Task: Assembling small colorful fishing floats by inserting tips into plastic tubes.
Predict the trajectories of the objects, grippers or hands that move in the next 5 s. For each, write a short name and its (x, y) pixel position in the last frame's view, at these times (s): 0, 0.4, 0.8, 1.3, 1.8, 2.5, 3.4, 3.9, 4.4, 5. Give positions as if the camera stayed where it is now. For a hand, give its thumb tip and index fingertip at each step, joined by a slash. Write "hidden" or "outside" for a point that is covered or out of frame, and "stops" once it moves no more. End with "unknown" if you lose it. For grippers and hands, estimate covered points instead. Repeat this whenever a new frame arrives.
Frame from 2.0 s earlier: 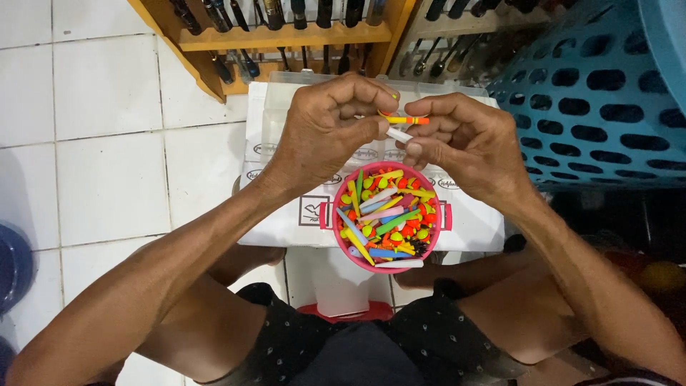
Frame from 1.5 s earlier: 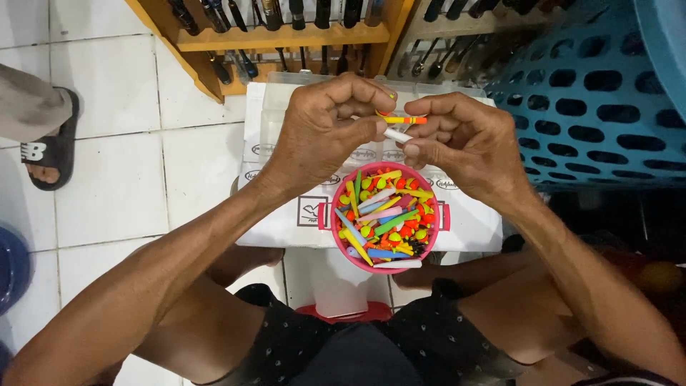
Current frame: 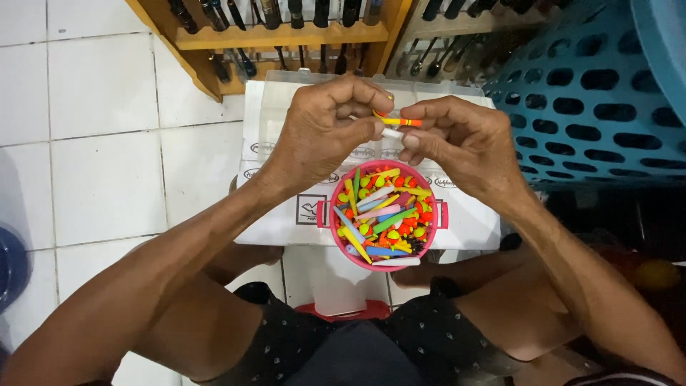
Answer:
right hand: (407, 143)/(402, 118) (410, 132)/(402, 123) (409, 135)/(402, 126) (406, 142)/(400, 124) (402, 150)/(398, 121) (399, 160)/(399, 113) stops

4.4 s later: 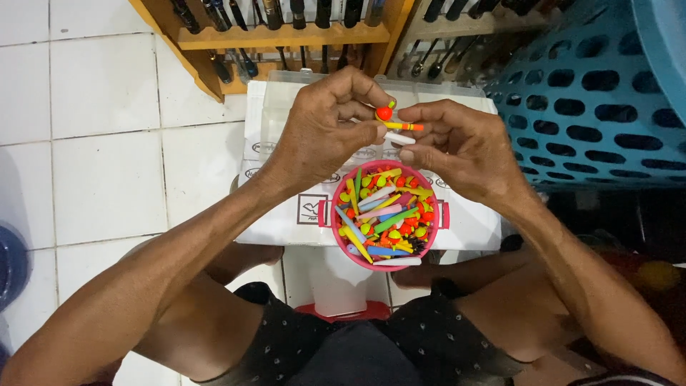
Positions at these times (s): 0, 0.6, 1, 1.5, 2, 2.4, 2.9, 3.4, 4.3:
right hand: (403, 158)/(402, 118) (403, 155)/(402, 116) (413, 135)/(406, 127) (409, 139)/(409, 129) (410, 138)/(408, 128) (414, 132)/(409, 130) (412, 136)/(409, 131) stops

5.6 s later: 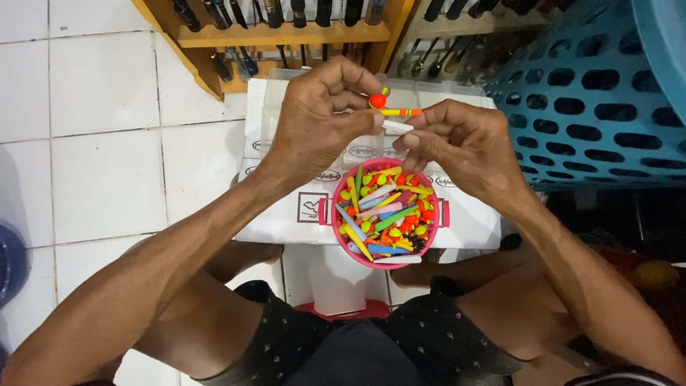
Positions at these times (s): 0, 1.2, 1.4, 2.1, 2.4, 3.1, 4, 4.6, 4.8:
bunch of fishing floats with white tube: (391, 113) (390, 112) (390, 112) (388, 110) (379, 98) (386, 105) (392, 108) (386, 97) (387, 100)
left hand: (388, 119)/(377, 97) (385, 118)/(375, 94) (386, 117)/(375, 94) (384, 114)/(373, 91) (376, 106)/(361, 79) (381, 111)/(369, 85) (388, 115)/(375, 88) (378, 102)/(366, 78) (380, 105)/(367, 80)
right hand: (409, 143)/(405, 130) (419, 129)/(412, 120) (421, 123)/(415, 117) (414, 129)/(410, 119) (418, 123)/(408, 117) (414, 124)/(410, 123) (419, 126)/(418, 130) (423, 114)/(418, 114) (422, 115)/(417, 113)

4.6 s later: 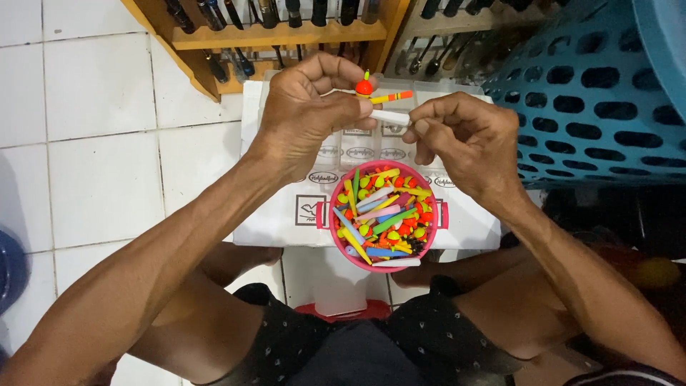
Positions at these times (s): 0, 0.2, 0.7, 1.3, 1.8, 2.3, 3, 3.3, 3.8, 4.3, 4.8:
bunch of fishing floats with white tube: (382, 101) (383, 104) (384, 106) (386, 108) (389, 107) (386, 103) (387, 108) (388, 110) (390, 114) (385, 104) (388, 99)
left hand: (373, 106)/(361, 82) (375, 110)/(362, 84) (377, 114)/(364, 89) (380, 114)/(367, 90) (382, 114)/(369, 89) (377, 109)/(365, 84) (380, 117)/(367, 91) (383, 120)/(368, 93) (384, 122)/(370, 97) (375, 111)/(363, 85) (378, 107)/(364, 81)
right hand: (420, 117)/(415, 117) (419, 118)/(413, 116) (417, 120)/(412, 122) (416, 122)/(415, 124) (423, 122)/(424, 127) (423, 119)/(419, 118) (417, 124)/(415, 127) (420, 129)/(419, 133) (424, 138)/(424, 138) (436, 116)/(429, 123) (435, 110)/(423, 103)

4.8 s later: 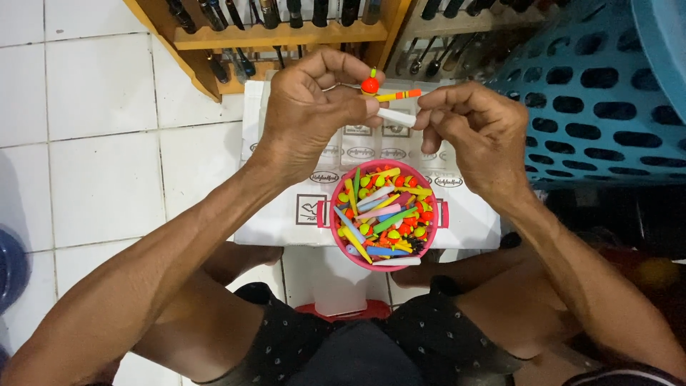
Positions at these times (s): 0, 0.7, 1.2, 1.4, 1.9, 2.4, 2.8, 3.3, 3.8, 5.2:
bunch of fishing floats with white tube: (389, 99) (395, 116) (404, 142) (406, 151) (406, 153) (402, 144) stops
left hand: (380, 106)/(366, 80) (388, 124)/(377, 94) (400, 146)/(399, 111) (399, 152)/(404, 119) (399, 153)/(406, 146) (393, 141)/(400, 135) stops
right hand: (436, 110)/(424, 103) (441, 103)/(434, 98) (413, 129)/(415, 110) (406, 134)/(409, 123) (412, 126)/(410, 127) (422, 114)/(439, 121) (439, 107)/(429, 102) (433, 107)/(427, 107) stops

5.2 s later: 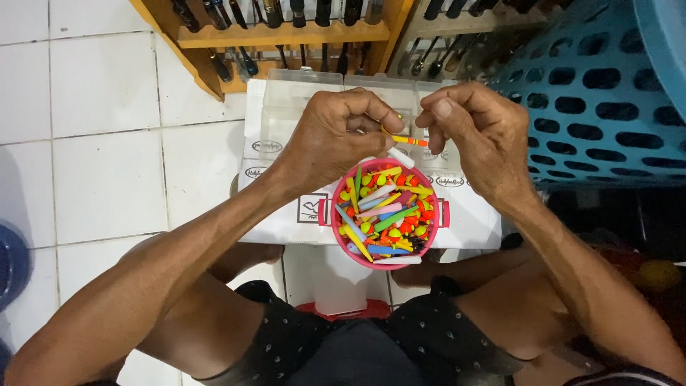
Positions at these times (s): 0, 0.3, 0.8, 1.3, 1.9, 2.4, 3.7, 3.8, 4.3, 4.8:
right hand: (438, 105)/(428, 108) (438, 105)/(427, 107) (438, 105)/(425, 109) (437, 105)/(425, 110) (437, 106)/(425, 110) (433, 110)/(424, 108) (451, 104)/(430, 105) (451, 104)/(431, 106) (435, 111)/(436, 111) (427, 117)/(444, 116)

